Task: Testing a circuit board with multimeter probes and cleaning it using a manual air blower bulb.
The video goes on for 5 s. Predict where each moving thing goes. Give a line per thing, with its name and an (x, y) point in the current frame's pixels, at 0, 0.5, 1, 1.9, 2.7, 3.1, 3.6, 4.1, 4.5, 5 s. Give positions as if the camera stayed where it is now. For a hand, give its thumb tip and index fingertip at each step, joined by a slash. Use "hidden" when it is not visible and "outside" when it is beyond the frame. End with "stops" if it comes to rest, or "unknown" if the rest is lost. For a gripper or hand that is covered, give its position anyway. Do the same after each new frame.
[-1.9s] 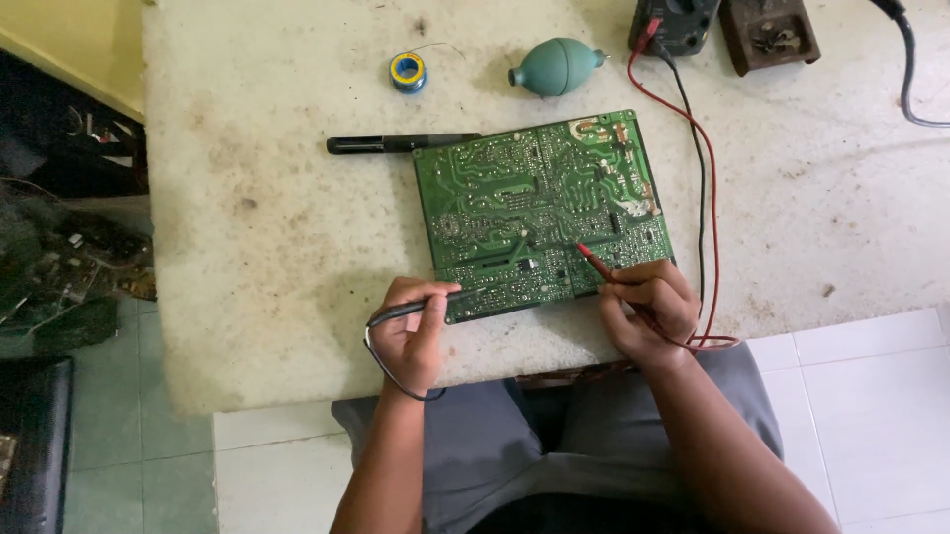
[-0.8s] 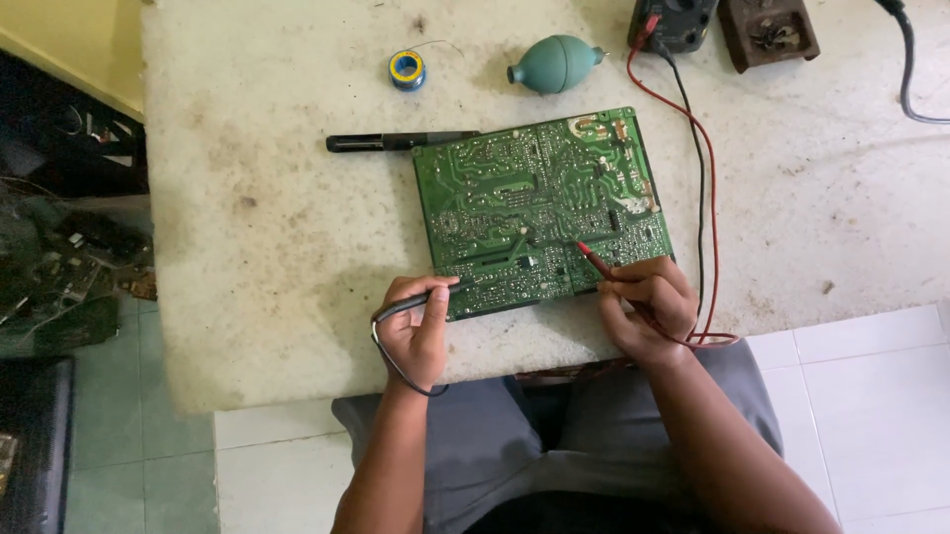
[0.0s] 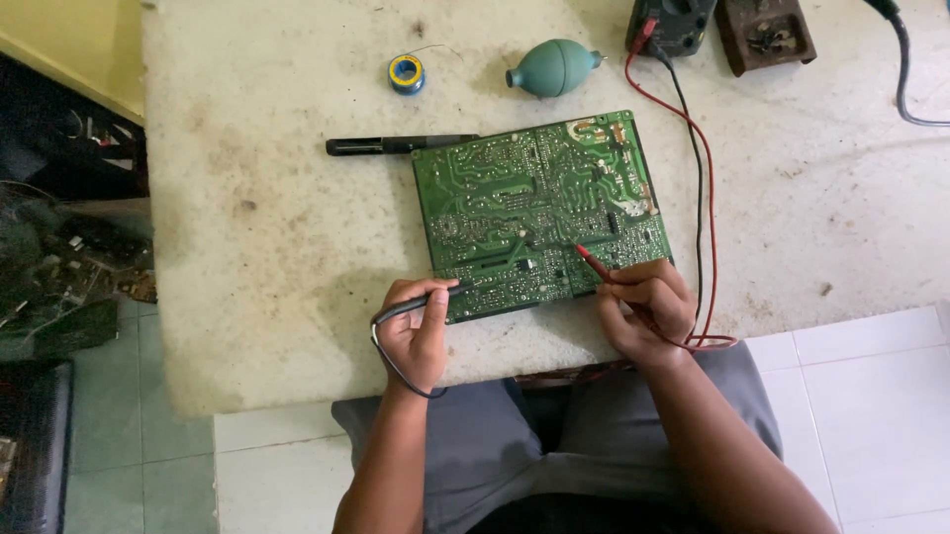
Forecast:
red multimeter probe: (601, 270) (600, 270) (602, 270) (613, 295) stops
right hand: (607, 279)/(613, 293) (607, 278)/(614, 293) (603, 279)/(615, 292) (619, 307)/(632, 319) (627, 309)/(644, 325) stops

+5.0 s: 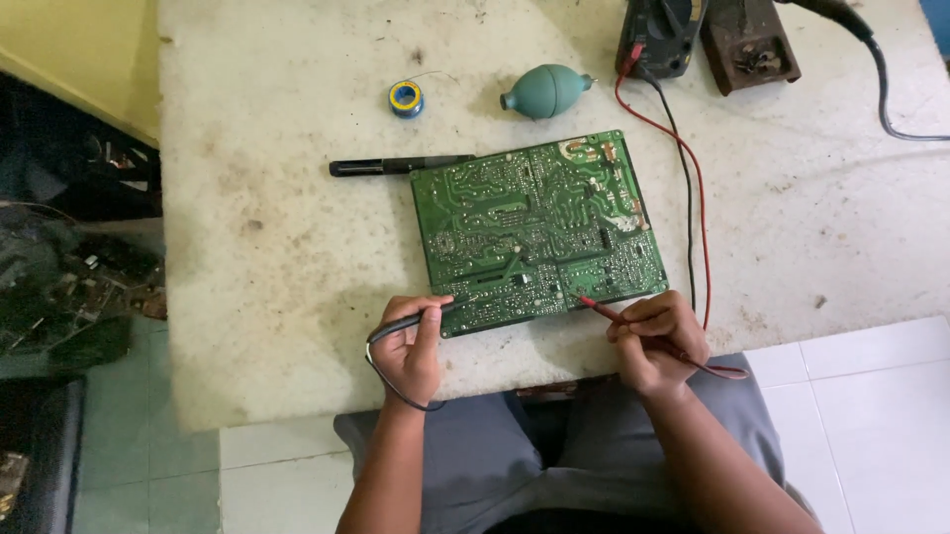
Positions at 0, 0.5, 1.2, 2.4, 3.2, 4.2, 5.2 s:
red multimeter probe: (609, 313) (610, 315) (608, 315) (609, 314) (609, 298) (512, 201) (512, 203)
black multimeter probe: (417, 316) (420, 296) stops
left hand: (438, 306)/(441, 307) (431, 289)/(434, 286) (438, 286)/(439, 283) stops
right hand: (621, 323)/(635, 336) (618, 323)/(634, 336) (617, 327)/(632, 338) (619, 323)/(634, 336) (623, 304)/(639, 315) (517, 207)/(530, 207) (518, 208)/(529, 208)

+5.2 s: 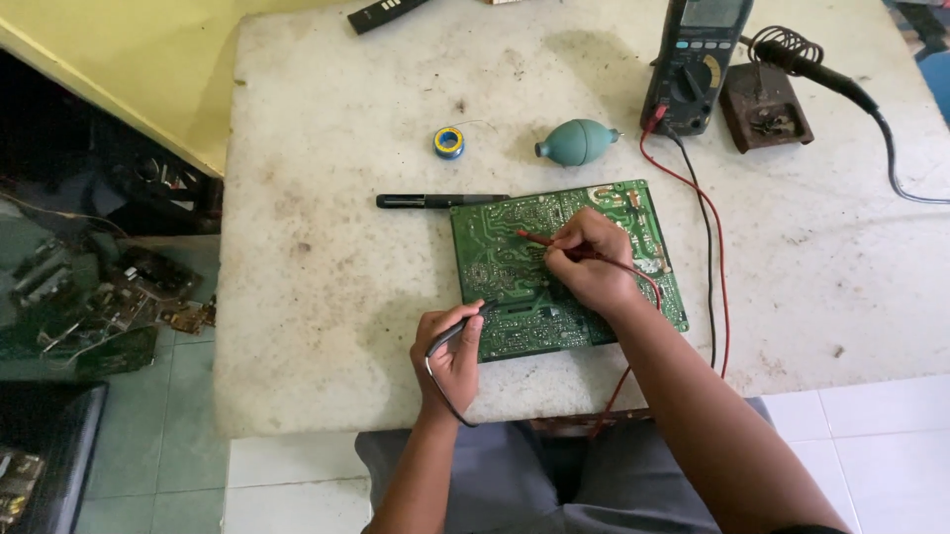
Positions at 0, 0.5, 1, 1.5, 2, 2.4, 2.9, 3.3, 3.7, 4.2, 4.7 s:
red multimeter probe: (548, 242) (544, 242) (546, 243) (685, 225) (798, 228) (801, 236) stops
black multimeter probe: (459, 326) (459, 327) (460, 325) (388, 292) (389, 259) (385, 260) (386, 260) (380, 259) stops
teal rubber air blower bulb: (577, 142) (577, 142) (577, 142) (577, 142) (577, 142) (577, 142) (577, 142) (567, 128) (575, 151) (617, 153) (684, 145)
left hand: (474, 315)/(475, 310) (474, 315)/(474, 310) (474, 315)/(476, 310) (392, 283)/(396, 278) (398, 251)/(405, 253) stops
right hand: (549, 247)/(560, 247) (550, 245)/(561, 246) (551, 245)/(561, 243) (704, 229)/(713, 224) (785, 227)/(808, 239) (733, 275)/(749, 237) (620, 166)/(618, 135) (562, 158)/(571, 111) (556, 159)/(585, 147) (590, 161)/(624, 142) (655, 141)/(690, 140)

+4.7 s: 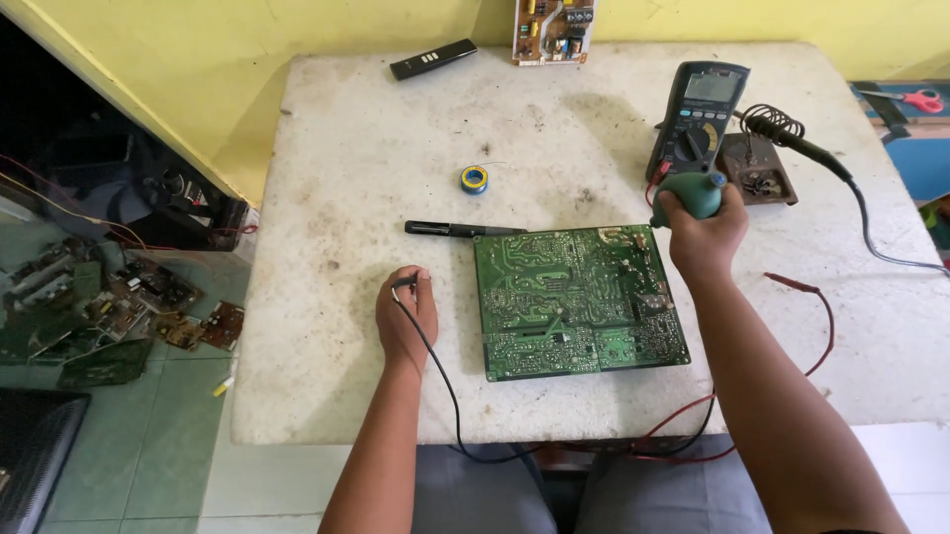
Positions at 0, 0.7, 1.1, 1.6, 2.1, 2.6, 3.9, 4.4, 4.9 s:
teal rubber air blower bulb: (689, 197) (711, 227) (721, 277) (726, 317) (727, 319) (679, 331) (568, 378) (567, 377) (574, 346)
right hand: (663, 192)/(694, 193) (677, 225)/(713, 216) (694, 281)/(714, 269) (695, 319)/(731, 309) (685, 337)/(731, 301) (646, 335)/(677, 330) (533, 401)/(561, 374) (533, 411)/(550, 352) (544, 365)/(564, 324)

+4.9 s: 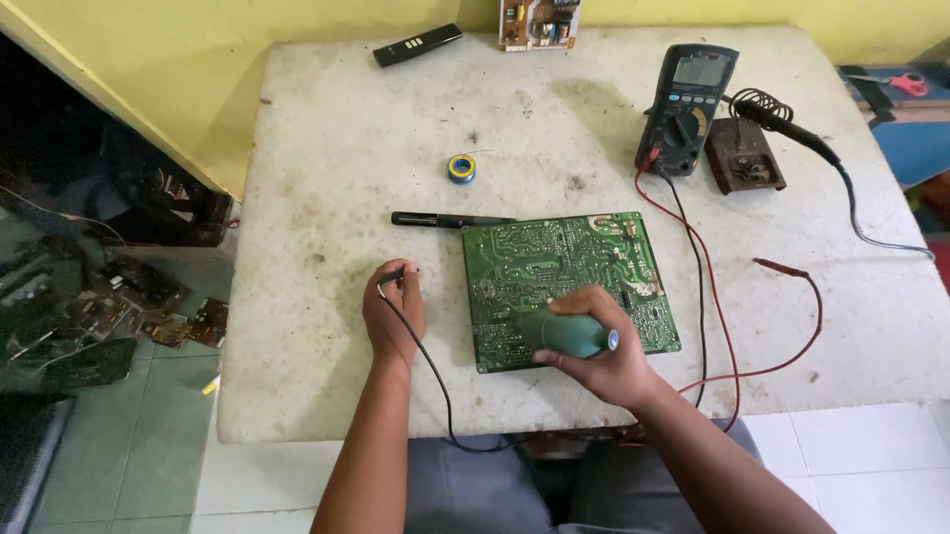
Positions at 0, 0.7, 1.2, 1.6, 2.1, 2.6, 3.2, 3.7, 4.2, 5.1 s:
teal rubber air blower bulb: (566, 334) (524, 228) (555, 202) (583, 191) (599, 198) (631, 188) (656, 194) (686, 245) (706, 299) (744, 312)
right hand: (535, 354)/(555, 312) (504, 246)/(528, 225) (532, 226)/(563, 204) (556, 215)/(589, 202) (568, 228)/(602, 194) (612, 211)/(644, 195) (635, 213)/(665, 202) (654, 263)/(692, 247) (675, 302)/(700, 294) (720, 309)/(742, 306)

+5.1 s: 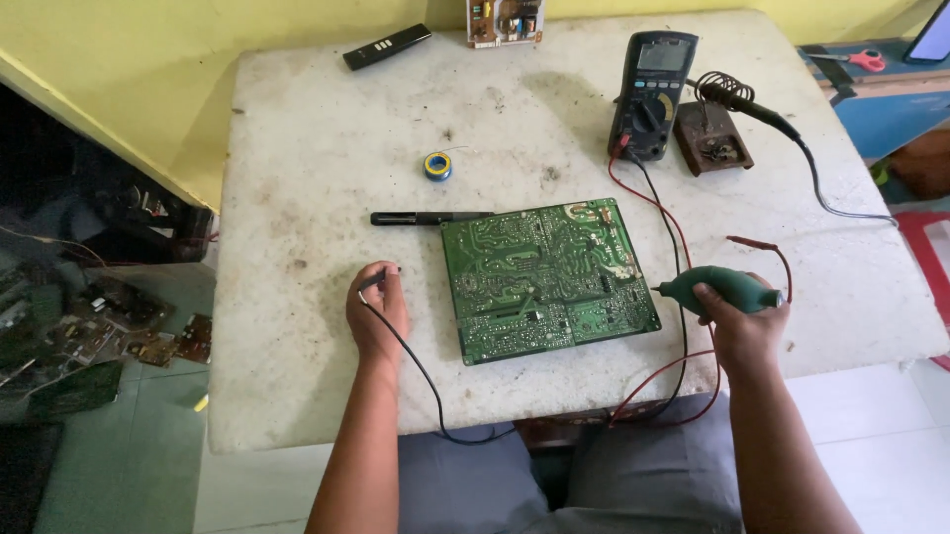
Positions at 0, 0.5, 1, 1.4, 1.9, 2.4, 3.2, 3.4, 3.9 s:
teal rubber air blower bulb: (721, 291) (720, 301) (703, 313) (703, 311) (679, 314) (641, 318) (596, 326) (583, 332) (562, 336)
right hand: (698, 289)/(720, 285) (699, 302)/(718, 291) (684, 318)/(701, 295) (682, 326)/(702, 300) (650, 326)/(673, 316) (612, 327)/(636, 324) (562, 340)/(597, 328) (555, 343)/(588, 339) (533, 354)/(567, 342)

